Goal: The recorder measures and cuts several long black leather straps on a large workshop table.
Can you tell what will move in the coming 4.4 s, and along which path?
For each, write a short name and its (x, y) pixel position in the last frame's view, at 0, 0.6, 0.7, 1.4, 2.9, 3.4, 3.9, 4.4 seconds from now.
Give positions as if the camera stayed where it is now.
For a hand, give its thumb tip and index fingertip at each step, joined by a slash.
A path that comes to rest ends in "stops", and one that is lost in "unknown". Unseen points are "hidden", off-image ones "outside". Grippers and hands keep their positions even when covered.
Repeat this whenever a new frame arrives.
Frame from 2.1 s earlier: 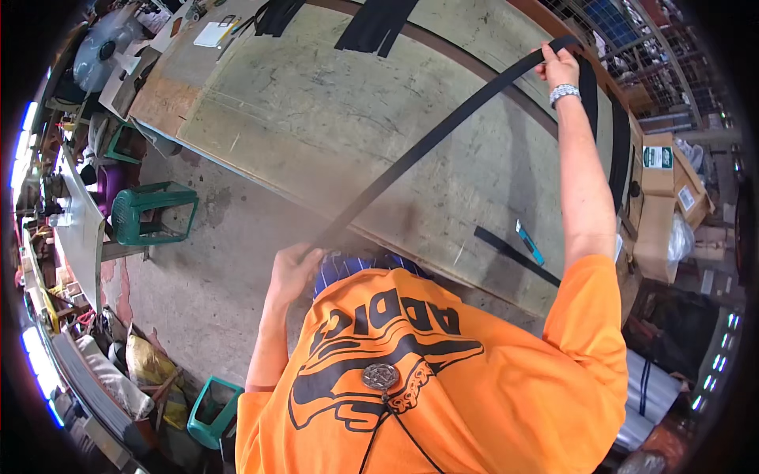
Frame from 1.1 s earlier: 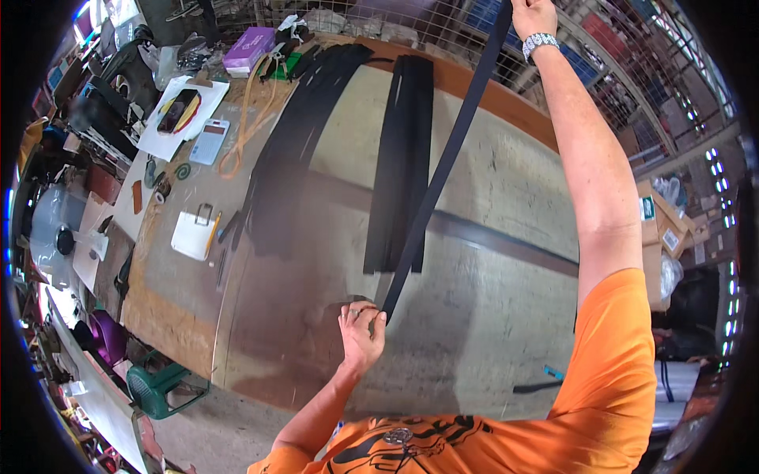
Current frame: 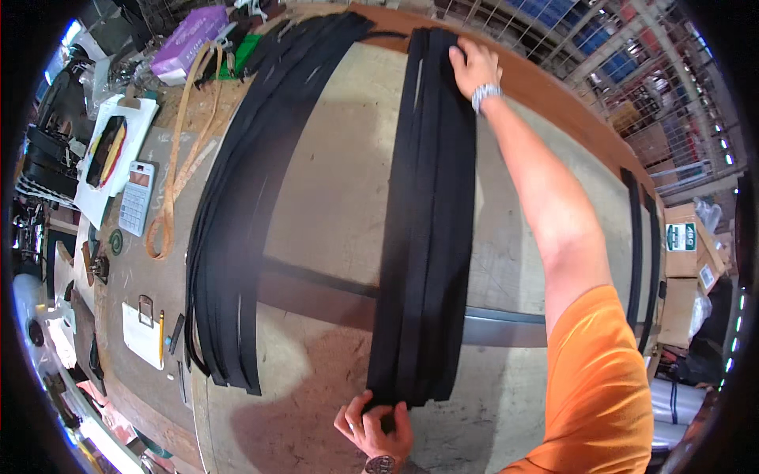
long black leather strap: (572, 461) (572, 461) (572, 461) (599, 462) outside outside outside outside
left hand: (398, 406)/(387, 408) (396, 388)/(394, 372) (402, 375)/(406, 359) (435, 423)/(425, 411) (289, 469)/(274, 466) (226, 453)/(213, 453) (227, 442)/(219, 440) (192, 427)/(181, 420)
right hand: (451, 51)/(458, 42) outside/(518, 470) outside (532, 467)/(540, 460) (491, 473)/(498, 466) outside/(475, 470) outside (518, 473)/(522, 471)

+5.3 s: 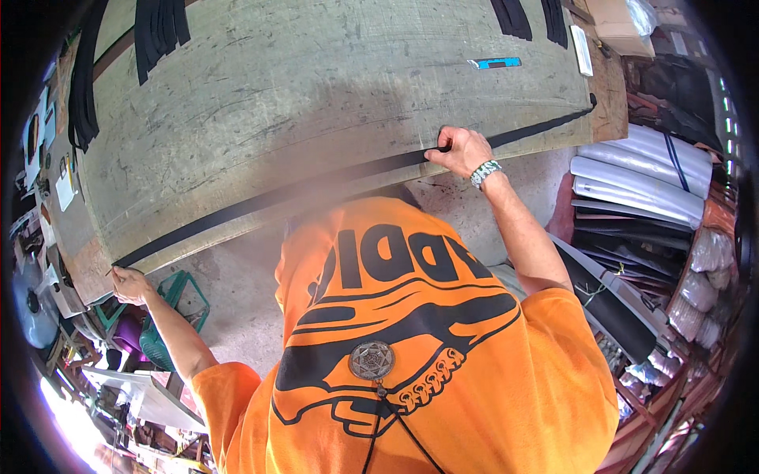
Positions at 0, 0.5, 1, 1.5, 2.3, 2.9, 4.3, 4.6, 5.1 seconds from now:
long black leather strap: (374, 167) (401, 162) (527, 147) (519, 163) (474, 188) (476, 192) (464, 171) (564, 152) (564, 152)
black leather strap: hidden hidden hidden hidden hidden hidden hidden (272, 195) (252, 206)
blue utility knife: (496, 63) (496, 63) (503, 65) (486, 100) (477, 190) (461, 196) (451, 186) (496, 118) (484, 95)
left hand: (116, 265)/(114, 268) (369, 156)/(363, 147) (406, 161)/(405, 157) (409, 160)/(407, 155) (411, 156)/(410, 150) (411, 155)/(410, 148) (399, 146)/(419, 140) (386, 163)/(391, 135) (376, 170)/(370, 146)
right hand: (430, 156)/(447, 151) (425, 156)/(438, 147) (484, 70)/(483, 64) (498, 102)/(499, 97) (459, 167)/(447, 164) (443, 173)/(436, 163) (435, 169)/(434, 163) (494, 97)/(471, 98) (452, 127)/(424, 141)

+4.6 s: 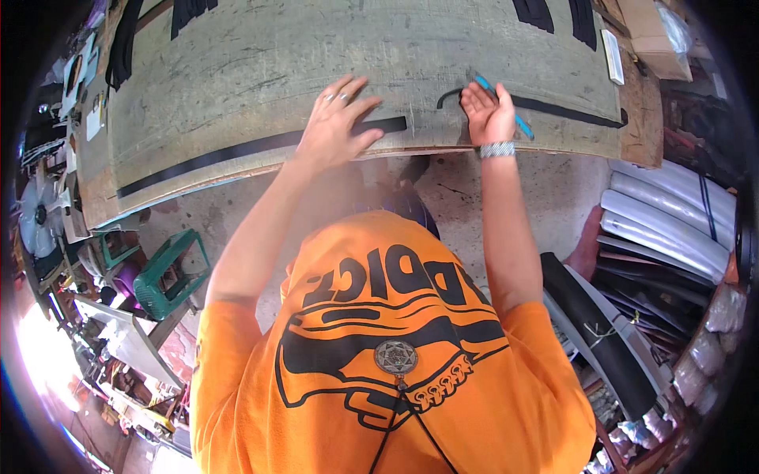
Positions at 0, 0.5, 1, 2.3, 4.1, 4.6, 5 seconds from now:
long black leather strap: (546, 107) (546, 107) (546, 107) (546, 107) (546, 107) (546, 107) (543, 71)
black leather strap: (255, 146) (230, 148) (426, 125) outside outside hidden hidden
blue utility knife: (503, 104) (488, 76) stops
left hand: (373, 133)/(380, 105) (355, 132)/(351, 108) (416, 141)/(411, 130) (517, 35)/(521, 47) (534, 30)/(526, 11) (513, 4)/outside (418, 99)/(413, 73)
right hand: (503, 83)/(480, 83) (445, 100)/(415, 114) (564, 65)/(555, 68) outside outside outside (524, 103)/(525, 89)

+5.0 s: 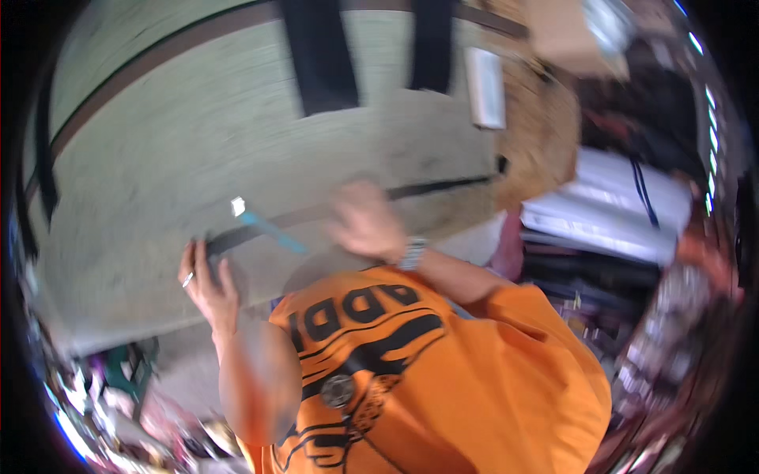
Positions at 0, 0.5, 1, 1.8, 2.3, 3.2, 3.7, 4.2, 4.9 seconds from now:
long black leather strap: (320, 213) (366, 202) (351, 237) (293, 271) (233, 292) (116, 313) (125, 307) (157, 303) (127, 310)
blue utility knife: (269, 228) (257, 175) (260, 145) stops
left hand: (219, 260)/(204, 241) (236, 259)/(218, 247) (232, 267)/(232, 247) (205, 270)/(213, 268) (151, 265)/(159, 265) (80, 322)/(80, 323) (85, 325)/(89, 339) (81, 323)/(80, 323) (85, 322)/(81, 325)
right hand: (329, 226)/(332, 203) (269, 178)/(274, 173) (204, 271)/(217, 254) (186, 263)/(185, 251) (168, 265)/(158, 248) (207, 289)/(212, 284) (204, 291)/(214, 290) (239, 293)/(249, 289) (250, 261)/(263, 267)

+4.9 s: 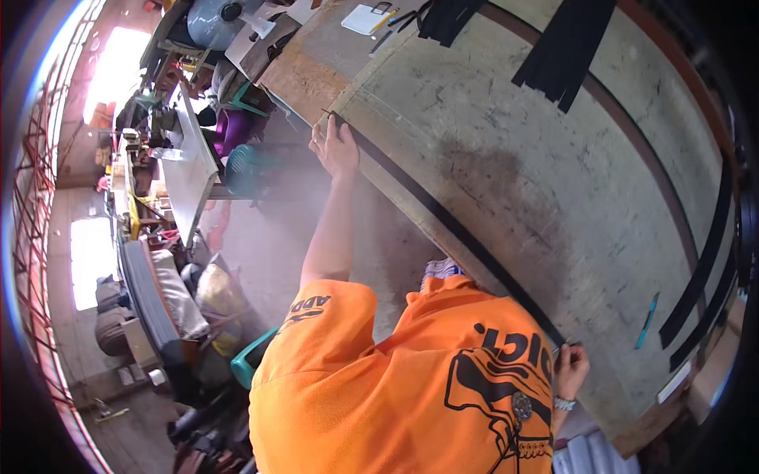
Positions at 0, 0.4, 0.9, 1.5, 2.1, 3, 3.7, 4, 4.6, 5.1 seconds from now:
long black leather strap: (451, 223) (462, 227) (477, 253) (481, 252) (489, 256) (504, 274) (508, 276) (502, 269) stops
blue utility knife: (648, 321) (648, 321) (648, 321) (648, 321) (648, 321) (648, 321) (634, 326) (616, 336) (626, 355) (555, 385)
left hand: (349, 126)/(335, 116) (356, 126)/(341, 116) (333, 111)/(319, 101) (333, 109)/(318, 99) (353, 118)/(329, 107) (554, 328)/(553, 326) (554, 325)/(552, 322) (555, 329)/(554, 326) stops
right hand: (569, 347)/(568, 358) (570, 356)/(572, 368) (561, 349)/(565, 357) (561, 343)/(568, 356) (563, 344)/(567, 355) (579, 339)/(583, 341) (618, 340)/(626, 342) (604, 354)/(609, 356) (634, 346)/(625, 349) (560, 370)/(561, 361)

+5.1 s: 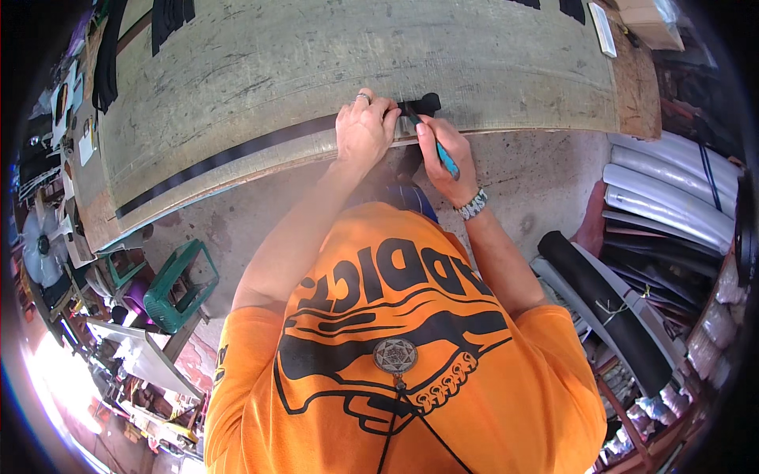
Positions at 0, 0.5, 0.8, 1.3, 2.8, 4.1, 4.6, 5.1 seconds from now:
long black leather strap: (270, 140) (271, 139) (263, 143) (255, 147) (246, 149) (236, 162) (235, 160) (256, 148)
blue utility knife: (435, 143) (431, 144) (428, 138) (430, 146) (486, 59) (487, 66) stops
small black leather offcut: hidden hidden hidden (427, 103) (515, 80) outside hidden hidden
left hand: (397, 112)/(392, 110) (393, 112)/(391, 106) (391, 106)/(406, 101) (389, 105)/(409, 103) (368, 119)/(367, 112) (371, 142)/(367, 133) (377, 131)/(375, 113) (407, 66)/(397, 56)
right hand: (426, 128)/(422, 122) (420, 129)/(419, 121) (419, 130)/(418, 121) (417, 129)/(418, 124) (498, 78)/(505, 73) outside (503, 33)/(495, 27) (382, 100)/(380, 96)

